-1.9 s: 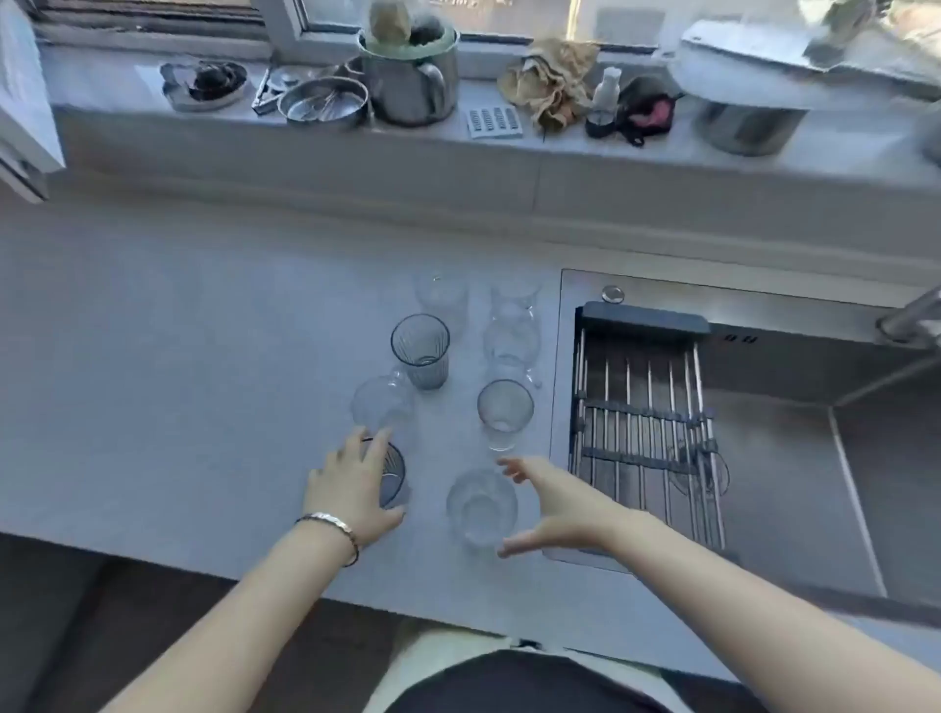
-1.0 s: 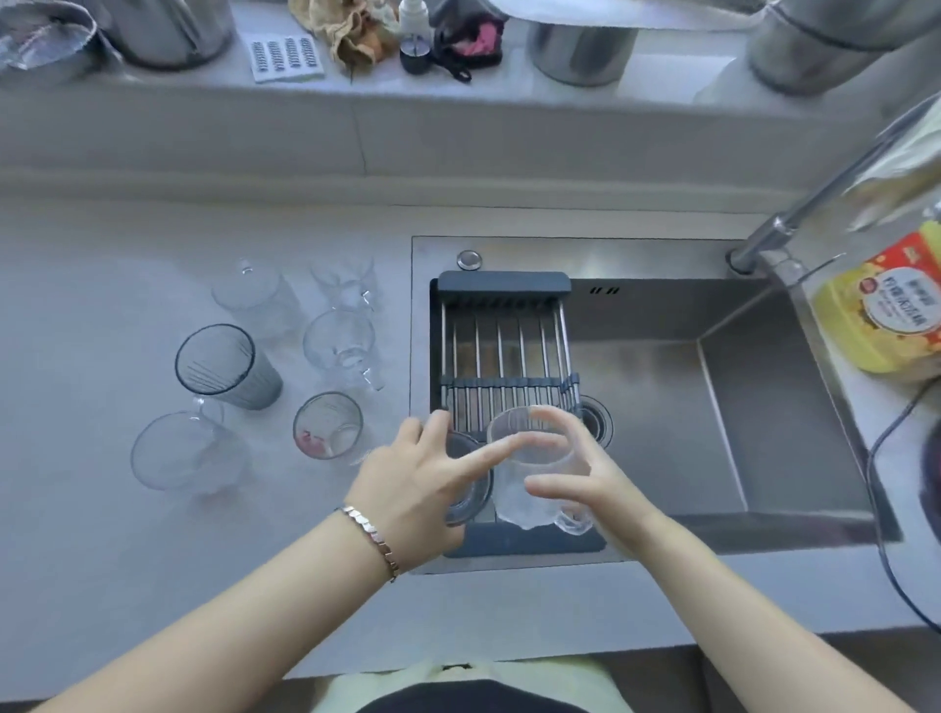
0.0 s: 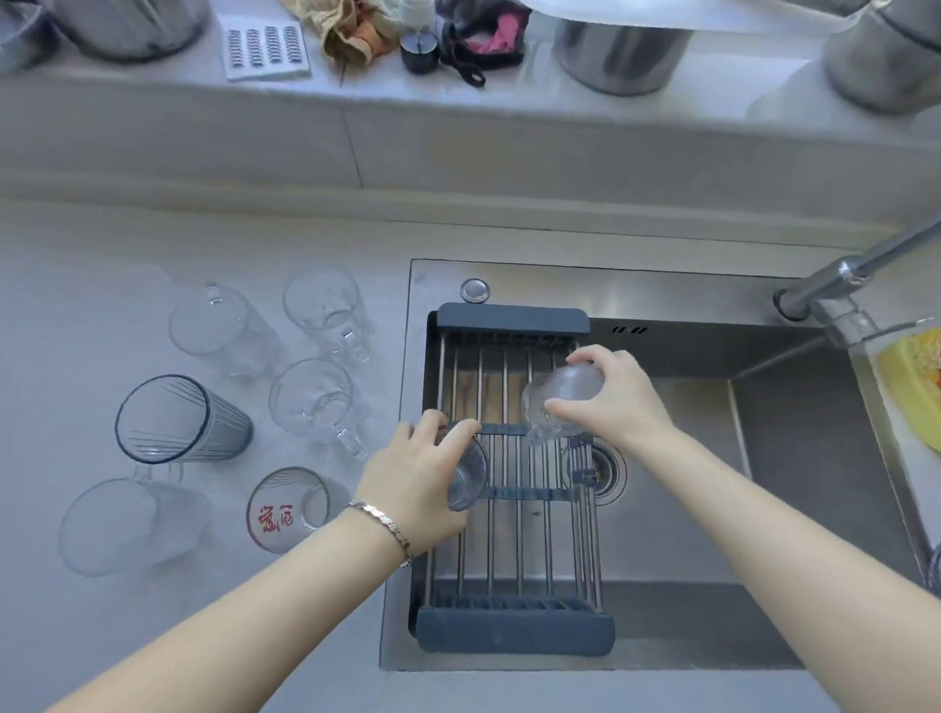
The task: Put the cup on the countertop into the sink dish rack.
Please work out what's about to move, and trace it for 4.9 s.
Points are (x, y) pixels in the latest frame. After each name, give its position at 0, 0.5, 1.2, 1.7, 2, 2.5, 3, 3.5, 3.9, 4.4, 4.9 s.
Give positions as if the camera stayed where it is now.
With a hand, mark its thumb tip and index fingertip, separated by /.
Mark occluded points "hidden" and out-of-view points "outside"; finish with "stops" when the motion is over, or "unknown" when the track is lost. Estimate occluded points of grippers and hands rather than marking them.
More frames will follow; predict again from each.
gray ribbed glass tumbler: (462, 473) (454, 453) (541, 406) (483, 372) stops
clear glass mug with frosted base: (560, 401) (538, 372) (551, 372) stops
frosted glass mug: (132, 525) (132, 525) (132, 525) (132, 525) (132, 525) (130, 521) (128, 517) (392, 561) (414, 531) (485, 517) (462, 447)
glass with red lettering: (293, 509) (293, 509) (293, 509) (293, 509) (293, 509) (293, 509) (359, 550) (568, 509) (550, 436) (560, 437) (560, 437)
left hand: (468, 493)/(479, 416) (463, 478)/(466, 402) (477, 424)/(452, 390) (444, 475)/(440, 430) (438, 471)/(446, 426) (192, 526)/(142, 461) (167, 556)/(119, 484) (421, 619)/(388, 494) (438, 573)/(410, 461) (467, 464)/(458, 475) (342, 514)/(347, 501)
right hand: (549, 401)/(564, 361) (524, 363)/(556, 344) (531, 450)/(555, 387) (484, 384)/(486, 334) (490, 389)/(492, 331) (302, 581)/(327, 462) (340, 584)/(365, 528) (562, 518)/(580, 494) (529, 441)/(562, 417) (478, 562)/(508, 465) (488, 467)/(468, 406)

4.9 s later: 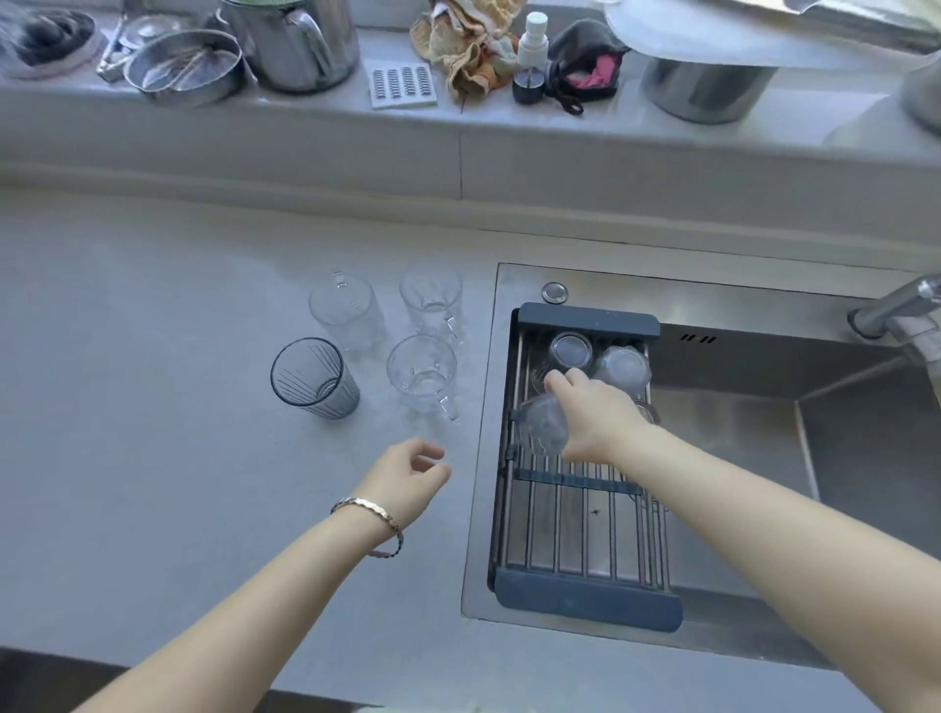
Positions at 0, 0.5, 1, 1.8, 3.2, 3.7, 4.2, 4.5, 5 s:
gray ribbed glass tumbler: (315, 378) (315, 378) (315, 378) (370, 415) (497, 515) (518, 493) (588, 501) (550, 483) (565, 478)
clear faceted glass mug: (423, 372) (423, 372) (423, 372) (477, 436) (612, 471) (629, 478) stops
left hand: (444, 465)/(445, 457) (432, 458)/(438, 452) (406, 429)/(413, 418) (389, 446)/(356, 372) (512, 545)/(502, 448) (548, 528)/(515, 435) (488, 482)/(478, 448) (447, 496)/(445, 469) (377, 375)/(363, 336)
right hand: (567, 444)/(551, 389) (591, 430)/(555, 393) (564, 430)/(529, 379) (472, 427)/(490, 387) (601, 499)/(621, 455) (567, 549)/(580, 453) (589, 526)/(591, 464) (549, 504)/(551, 448) (487, 354)/(502, 315)

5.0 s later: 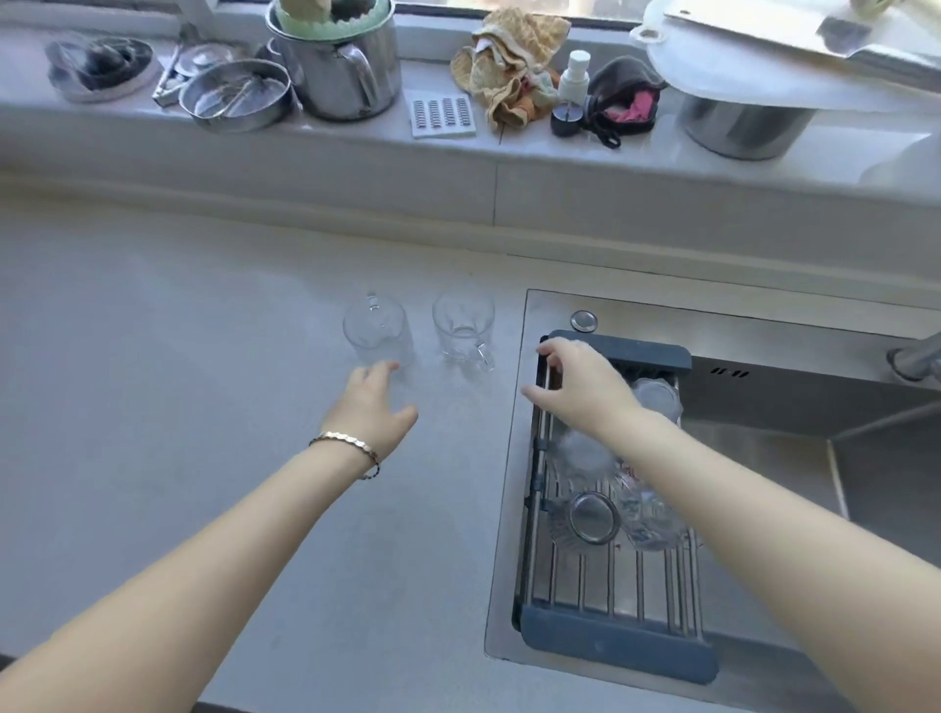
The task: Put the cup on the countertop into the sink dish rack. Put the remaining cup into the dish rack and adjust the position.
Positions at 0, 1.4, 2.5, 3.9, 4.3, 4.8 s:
frosted glass mug: (378, 329) (541, 570) (515, 575) (569, 575) (568, 575) (563, 569)
clear faceted glass mug: (465, 328) (754, 649) (646, 570) (663, 583) stops
left hand: (410, 400)/(396, 360) (561, 630)/(535, 516) (536, 634)/(507, 520) (518, 548)/(548, 517) stops
right hand: (521, 384)/(535, 344) (803, 665)/(721, 589) (618, 609)/(649, 557) (599, 598)/(576, 543) (604, 598)/(569, 537) (600, 599)/(562, 538)

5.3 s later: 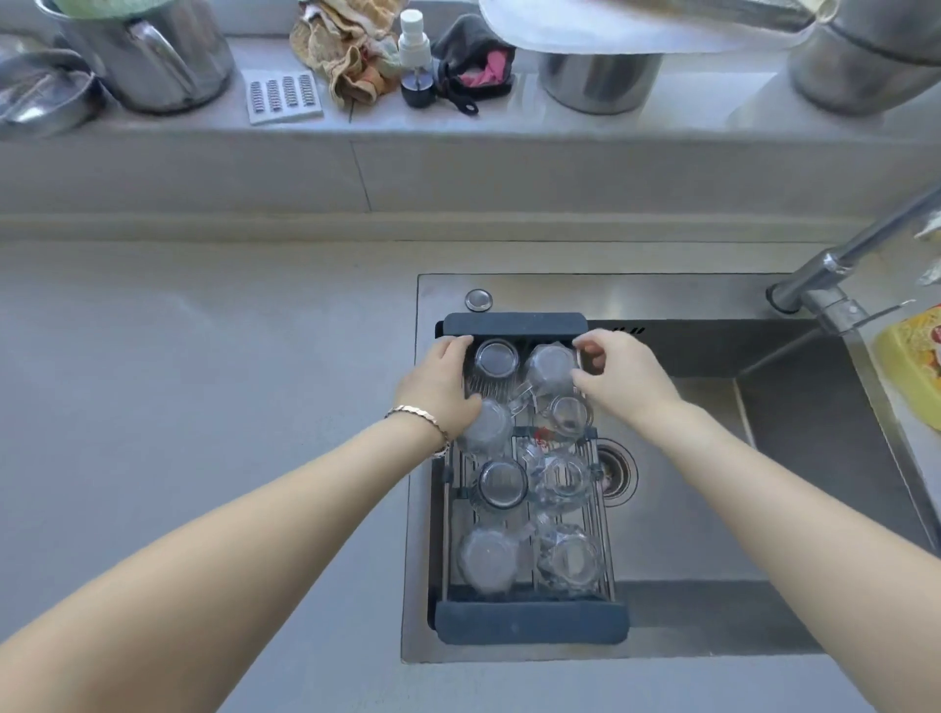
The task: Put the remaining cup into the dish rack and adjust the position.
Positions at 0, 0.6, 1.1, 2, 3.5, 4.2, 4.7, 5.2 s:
left hand: (476, 392)/(470, 334) (485, 372)/(469, 335) (491, 373)/(472, 334) (506, 374)/(485, 333) (412, 382)/(412, 353) (472, 384)/(476, 382) (462, 420)/(463, 384) (459, 441)/(455, 406)
right hand: (575, 372)/(571, 342) (536, 380)/(549, 341) (541, 359)/(584, 349) (535, 381)/(546, 340) (450, 431)/(494, 401) (518, 457)/(487, 390) (487, 444)/(500, 389) (494, 424)/(511, 375)

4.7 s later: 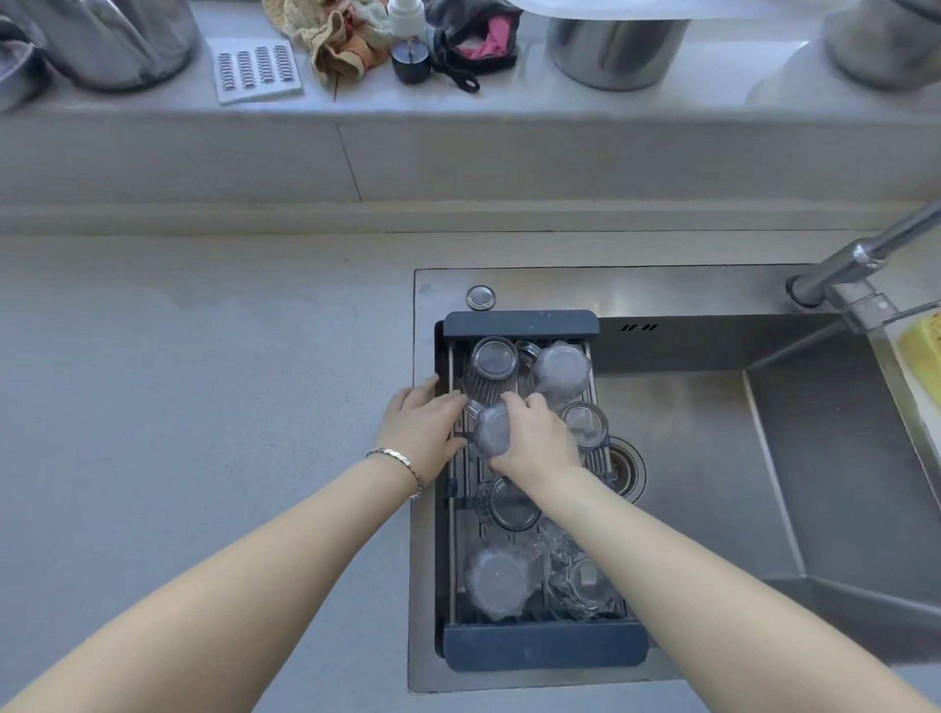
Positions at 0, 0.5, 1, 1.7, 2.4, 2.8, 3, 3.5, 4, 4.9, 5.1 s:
glass with red lettering: (584, 426) (584, 426) (573, 417) (565, 420) stops
clear faceted glass mug: (556, 532) (556, 532) (556, 532) (556, 532) (571, 484) stops
frosted glass mug: (500, 579) (500, 579) (500, 579) (500, 579) (500, 579) (500, 579) (500, 579) (509, 578) (503, 570) (530, 574) (532, 569)
clear faceted glass mug: (585, 582) (585, 582) (585, 582) (585, 582) (585, 582) (585, 582) (585, 582) (581, 573) (570, 557) (596, 560) (596, 560)
left hand: (466, 430)/(465, 389) (462, 451)/(457, 412) (463, 450)/(458, 409) (516, 487)/(518, 433) (521, 512)/(509, 461) (515, 509)/(502, 460) (510, 513)/(502, 455) (498, 581)/(531, 541) (479, 613)/(516, 556) (528, 624)/(529, 544) (540, 617)/(531, 532)
right hand: (492, 456)/(505, 395) (501, 436)/(518, 382) (558, 436)/(567, 387) (594, 448)/(600, 394) (554, 498)/(570, 443) (556, 498)/(574, 441) (557, 498)/(575, 441) (558, 588)/(586, 528) (554, 585)/(568, 519) (517, 639)/(530, 538) (514, 625)/(541, 537)

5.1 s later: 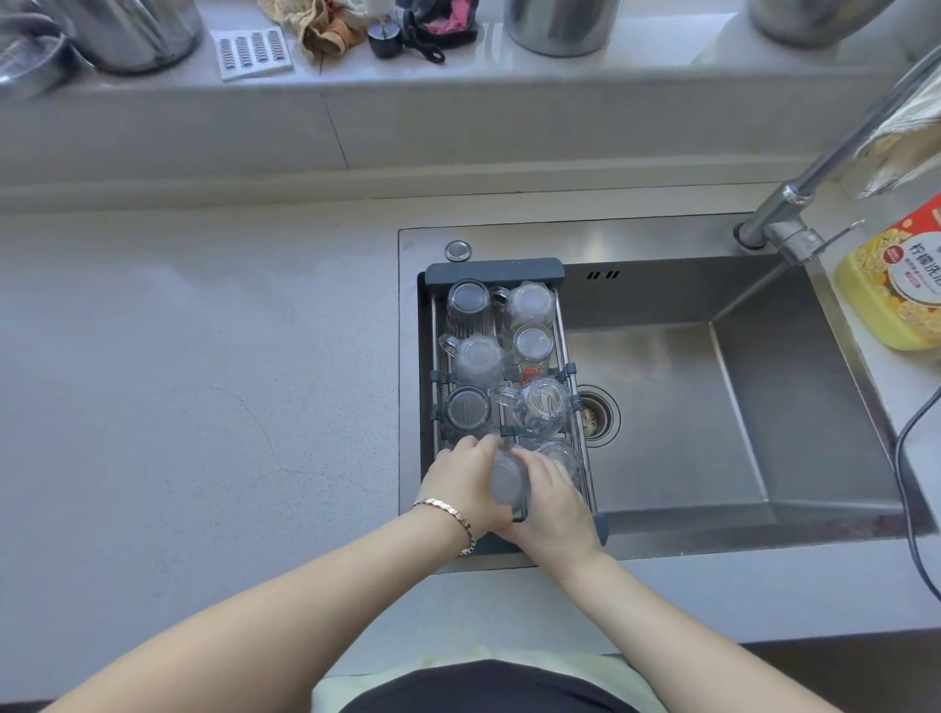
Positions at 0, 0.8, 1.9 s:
frosted glass mug: (507, 479) (486, 486) (482, 477)
left hand: (509, 504)/(502, 440) (422, 438)/(466, 406) (488, 498)/(478, 436)
right hand: (488, 515)/(511, 445) (513, 491)/(473, 442) (539, 490)/(550, 434)

